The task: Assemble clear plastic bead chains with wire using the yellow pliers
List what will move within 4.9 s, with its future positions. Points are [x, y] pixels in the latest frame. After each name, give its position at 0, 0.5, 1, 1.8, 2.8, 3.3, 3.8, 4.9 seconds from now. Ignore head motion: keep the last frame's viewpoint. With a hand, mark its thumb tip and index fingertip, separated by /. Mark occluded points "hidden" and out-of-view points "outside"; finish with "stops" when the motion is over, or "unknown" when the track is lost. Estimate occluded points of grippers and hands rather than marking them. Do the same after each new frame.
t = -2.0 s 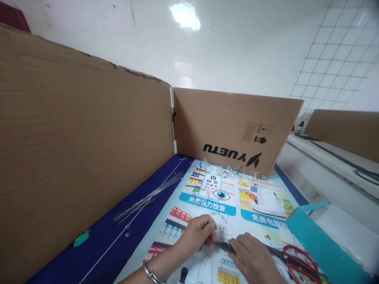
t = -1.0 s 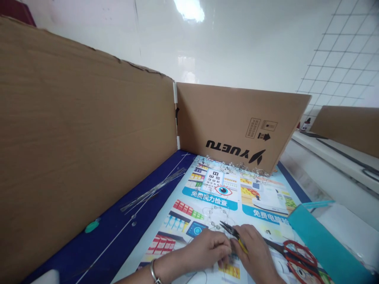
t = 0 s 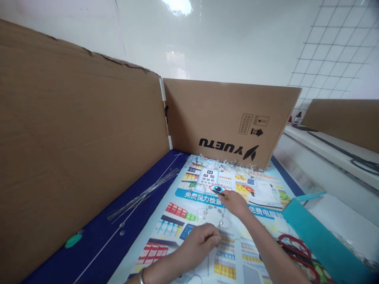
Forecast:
yellow-handled pliers: [220, 193] [219, 193] [225, 204] [230, 207] [218, 172] [218, 191] [225, 218] [217, 227]
left hand: [218, 238]/[220, 246] [220, 239]/[220, 249] [206, 212]/[207, 220] [190, 191]/[192, 196] [201, 192]/[206, 197] [203, 192]/[206, 198] [212, 200]/[212, 208] [215, 210]/[215, 216]
right hand: [221, 196]/[223, 198] [219, 196]/[221, 198] [224, 207]/[228, 204] [230, 212]/[232, 209] [218, 177]/[221, 175] [218, 196]/[219, 191] [229, 224]/[227, 215] [230, 231]/[220, 223]

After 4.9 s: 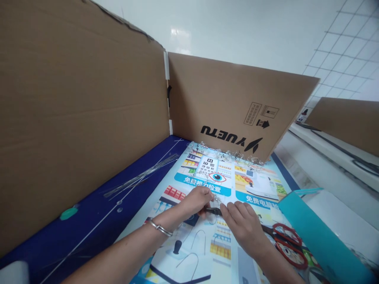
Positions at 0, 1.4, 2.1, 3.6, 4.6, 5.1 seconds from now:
yellow-handled pliers: [217, 211] [221, 208] [217, 211] [218, 214] [225, 216] [225, 214]
left hand: [216, 195]/[215, 201] [218, 187]/[218, 193] [213, 193]/[218, 197] [215, 197]/[219, 201] [198, 201]/[199, 204] [192, 203]/[189, 206]
right hand: [230, 216]/[220, 208] [232, 215]/[226, 204] [229, 217]/[222, 207] [222, 220]/[223, 213] [227, 220]/[226, 212] [226, 219]/[225, 213]

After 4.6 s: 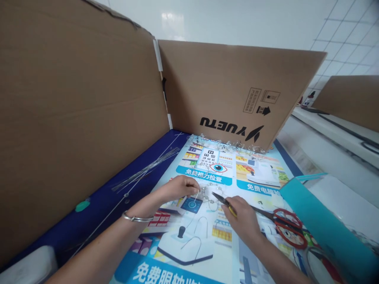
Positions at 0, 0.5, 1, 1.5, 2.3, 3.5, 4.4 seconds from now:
left hand: [198, 190]/[200, 193] [193, 192]/[191, 195] [183, 200]/[182, 200] [178, 198]/[181, 198] [191, 204]/[191, 207] [209, 211]/[210, 212] [213, 195]/[210, 202]
right hand: [227, 206]/[226, 200] [227, 206]/[225, 201] [227, 205]/[226, 199] [227, 203]/[227, 199] [227, 204]/[225, 200] [217, 217]/[219, 217] [225, 208]/[224, 204]

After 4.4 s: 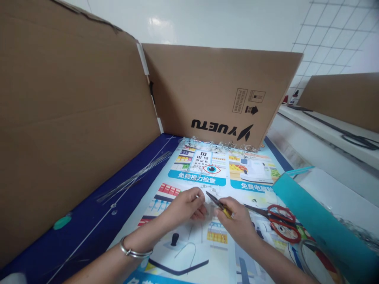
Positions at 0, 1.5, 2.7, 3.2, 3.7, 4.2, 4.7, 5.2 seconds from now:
yellow-handled pliers: [220, 205] [215, 206] [214, 208] [214, 209] [214, 209] [215, 210] [215, 211] [216, 213]
left hand: [206, 197]/[204, 204] [205, 194]/[202, 199] [202, 191]/[200, 198] stops
right hand: [219, 209]/[218, 205] [225, 208]/[219, 201] [226, 208]/[219, 203] [226, 209]/[218, 204] [225, 210]/[218, 204] [222, 213]/[218, 205] [216, 216]/[216, 211] [215, 218]/[224, 226]

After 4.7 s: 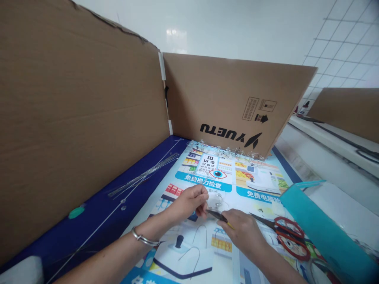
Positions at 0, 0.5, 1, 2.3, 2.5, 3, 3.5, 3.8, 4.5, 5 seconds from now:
left hand: [209, 194]/[207, 201] [210, 197]/[208, 202] [208, 194]/[211, 200] [215, 202]/[216, 203] [215, 202]/[216, 203] [215, 202]/[216, 204] stops
right hand: [221, 223]/[222, 217] [221, 224]/[229, 233] [223, 219]/[223, 217] [230, 217]/[222, 211] [230, 219]/[221, 213] stops

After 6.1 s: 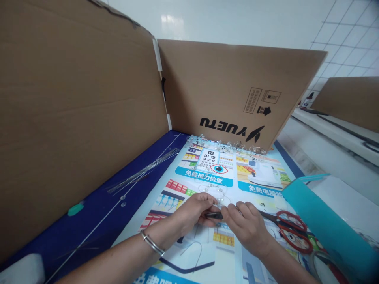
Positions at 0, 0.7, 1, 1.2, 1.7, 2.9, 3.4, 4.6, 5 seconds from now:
yellow-handled pliers: [217, 215] [217, 215] [217, 215] [217, 215] [218, 215] [220, 214] [221, 213] [223, 207] [223, 207]
left hand: [217, 200]/[217, 203] [217, 199]/[218, 202] [217, 199]/[217, 202] [217, 198]/[218, 202] [217, 199]/[217, 202] [218, 197]/[219, 201] [217, 197]/[219, 199] [209, 188]/[212, 191] [210, 189]/[212, 192]
right hand: [230, 215]/[223, 209] [229, 215]/[223, 209] [229, 215]/[223, 210] [229, 215]/[223, 209] [229, 216]/[223, 209] [222, 218]/[221, 215] [224, 216]/[222, 211] [230, 210]/[228, 206] [228, 211]/[227, 207]

